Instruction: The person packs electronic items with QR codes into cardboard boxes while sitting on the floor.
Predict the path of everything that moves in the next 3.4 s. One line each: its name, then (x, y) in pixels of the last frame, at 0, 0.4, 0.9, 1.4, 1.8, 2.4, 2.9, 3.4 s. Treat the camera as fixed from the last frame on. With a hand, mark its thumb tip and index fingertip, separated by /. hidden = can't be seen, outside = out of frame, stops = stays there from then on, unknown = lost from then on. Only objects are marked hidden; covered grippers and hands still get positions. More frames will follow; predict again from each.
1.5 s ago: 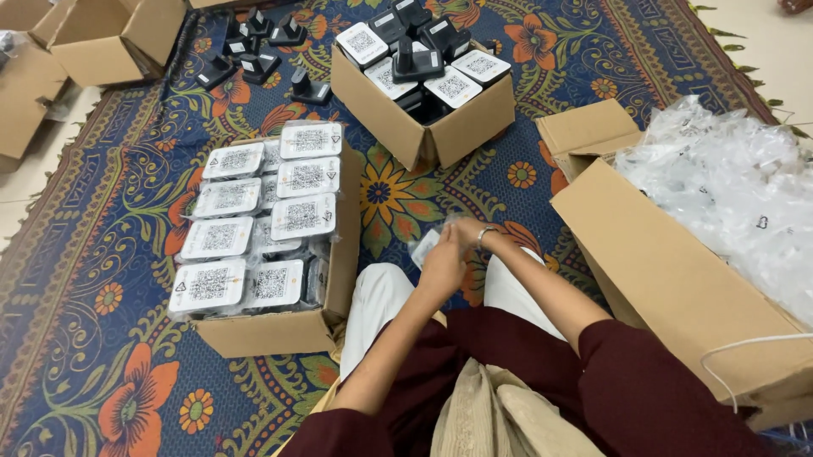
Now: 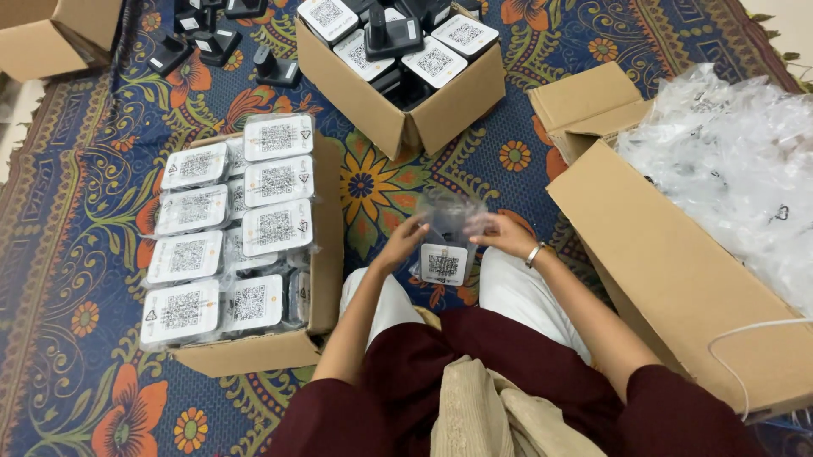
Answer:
white QR code device in clear plastic bag: (443, 261) (446, 267) (451, 263) (391, 232) (289, 275) (268, 285) (275, 286) (271, 292)
left hand: (427, 228)/(426, 214) (445, 228)/(444, 222) (456, 253)/(442, 236) (360, 222)/(361, 231) (255, 269)/(257, 277) (249, 271)/(243, 269) (258, 268)/(221, 252) (308, 245)/(273, 227)
right hand: (471, 242)/(472, 214) (455, 225)/(452, 223) (454, 229)/(458, 225) (408, 274)/(415, 211) (308, 304)/(302, 257) (299, 303)/(286, 260) (316, 309)/(294, 263) (346, 292)/(346, 235)

